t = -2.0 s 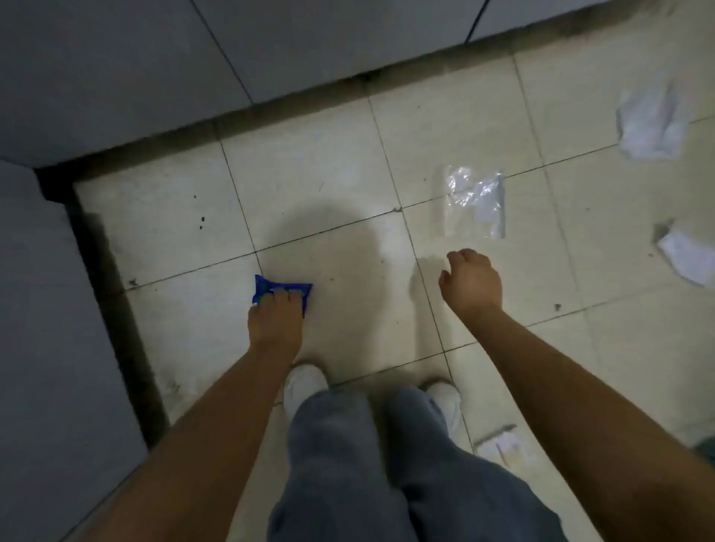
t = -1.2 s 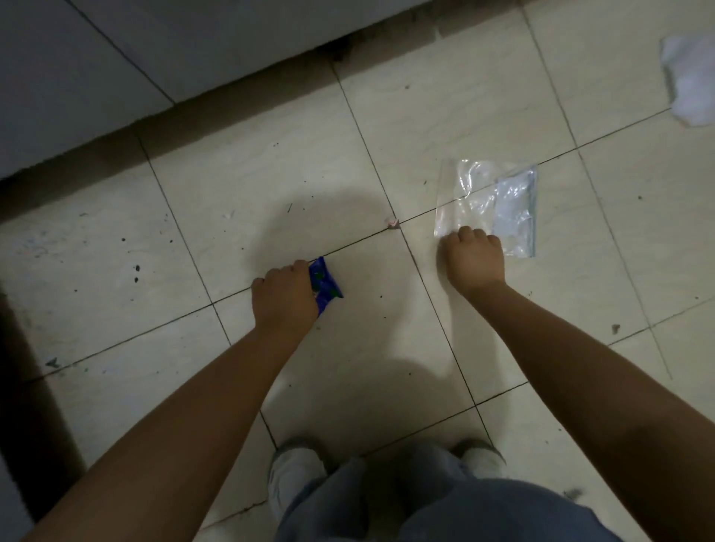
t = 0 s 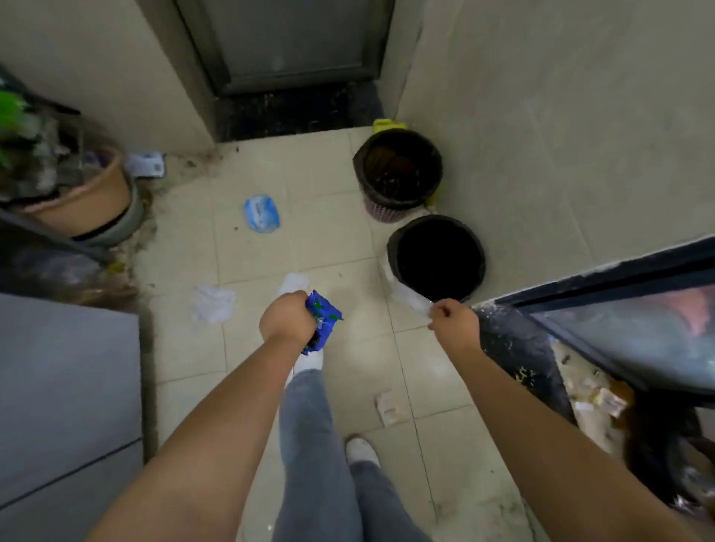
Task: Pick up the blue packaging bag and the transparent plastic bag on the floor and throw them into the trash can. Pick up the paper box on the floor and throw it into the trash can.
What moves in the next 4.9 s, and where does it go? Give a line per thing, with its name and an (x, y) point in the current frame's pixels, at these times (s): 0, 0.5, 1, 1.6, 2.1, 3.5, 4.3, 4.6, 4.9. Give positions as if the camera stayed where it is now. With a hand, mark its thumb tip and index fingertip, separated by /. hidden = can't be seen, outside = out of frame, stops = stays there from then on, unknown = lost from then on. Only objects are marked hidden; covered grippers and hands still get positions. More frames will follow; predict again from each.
dark blue snack wrapper: (321, 321) (387, 243) (415, 274) (412, 274) (412, 274) hidden hidden hidden hidden
small clear plastic bag: (406, 291) (457, 263) (428, 277) (428, 277) (428, 277) hidden hidden hidden hidden
small flattened paper box: (389, 408) (389, 408) (389, 408) (389, 408) (389, 408) (354, 316) (423, 257) stops
left hand: (298, 313)/(306, 312) (399, 188)/(398, 183) (426, 249)/(421, 242) (413, 305)/(426, 294) (396, 409)/(393, 386) (298, 335)/(289, 320) (325, 249)/(321, 233) (241, 261)/(231, 244) (185, 309)/(177, 290)
right hand: (438, 310)/(431, 311) (472, 252)/(463, 259) (435, 282)/(440, 280) (452, 344)/(465, 333) (449, 433)/(454, 423) (352, 318)/(353, 325) (364, 248)/(375, 237) (271, 242)/(277, 224) (244, 281)/(248, 269)

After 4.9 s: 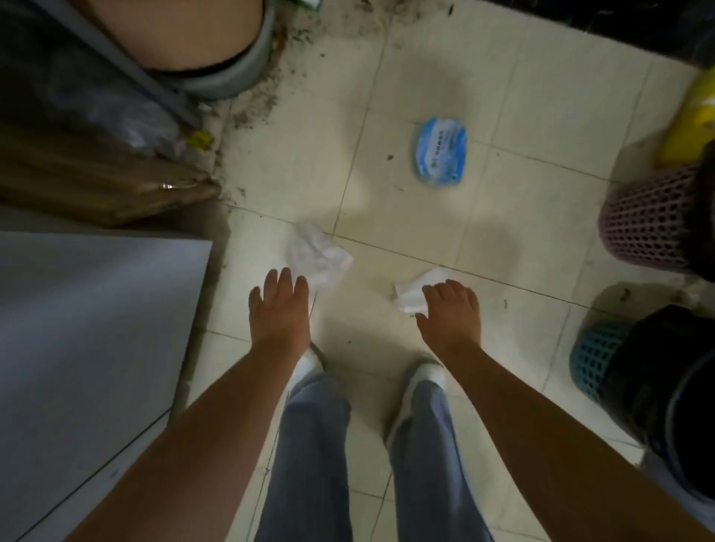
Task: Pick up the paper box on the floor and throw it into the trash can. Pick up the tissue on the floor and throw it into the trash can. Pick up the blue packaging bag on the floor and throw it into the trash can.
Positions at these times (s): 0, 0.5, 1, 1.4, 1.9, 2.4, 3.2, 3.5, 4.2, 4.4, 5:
large white tissue: (318, 257) (315, 258) (316, 263) (364, 315) outside (713, 398) (653, 381) stops
small folded white tissue: (419, 291) (435, 288) (430, 290) (399, 304) (710, 410) outside (641, 390) stops
light blue and white packaging bag: (441, 151) (441, 151) (441, 151) (441, 151) (441, 151) (441, 151) (441, 151) (441, 151) (444, 156) (486, 131) outside
left hand: (302, 313)/(298, 267) (307, 312)/(304, 293) (301, 303)/(305, 294) (349, 298)/(352, 296) outside outside (624, 133)/(597, 94) (467, 35)/(455, 11) (421, 138)/(415, 126) (475, 103)/(468, 87) outside
right hand: (417, 309)/(426, 280) (400, 305)/(405, 301) (397, 296)/(398, 297) (436, 317)/(432, 315) outside outside outside (545, 121)/(542, 125) (462, 177)/(460, 183) (502, 160)/(498, 167) outside

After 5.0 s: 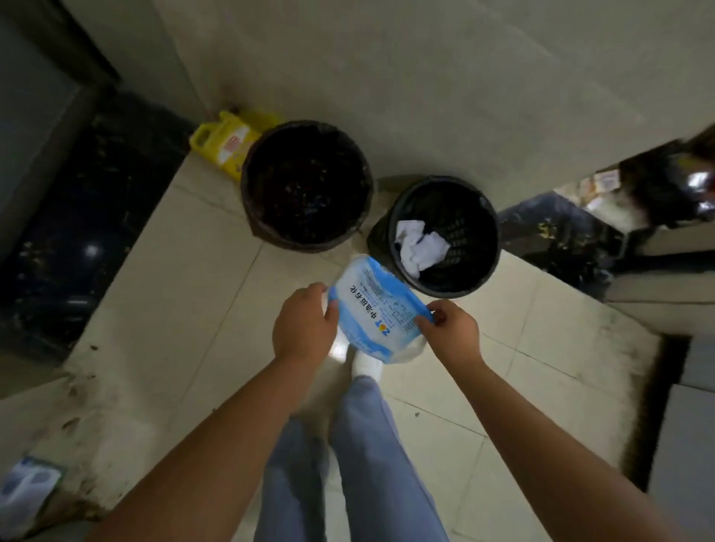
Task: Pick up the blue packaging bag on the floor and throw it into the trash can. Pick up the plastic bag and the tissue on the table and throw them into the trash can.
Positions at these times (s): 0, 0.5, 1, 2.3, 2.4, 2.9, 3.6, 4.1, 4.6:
light blue and white packaging bag: (379, 310) (446, 253) (426, 239) stops
left hand: (330, 296)/(321, 285) (425, 248)/(412, 259) (462, 241)/(445, 242) unknown
right hand: (421, 320)/(424, 315) (478, 261)/(479, 270) (506, 268)/(507, 259) unknown

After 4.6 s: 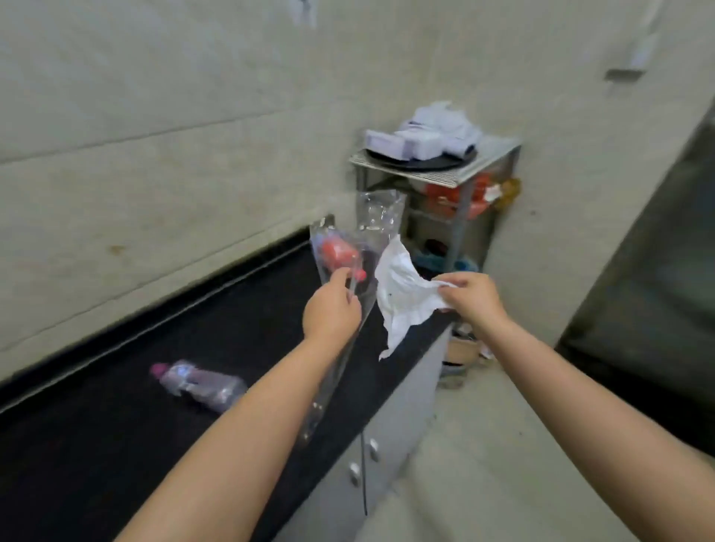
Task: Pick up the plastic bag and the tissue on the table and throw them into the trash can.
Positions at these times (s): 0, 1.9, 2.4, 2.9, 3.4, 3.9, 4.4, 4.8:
long clear plastic bag: (352, 279) outside outside outside outside outside outside outside
crumpled white tissue: (402, 293) outside outside outside stops
left hand: (349, 297)/(348, 272) outside outside outside outside outside outside outside
right hand: (443, 294)/(426, 284) outside outside outside outside outside outside outside

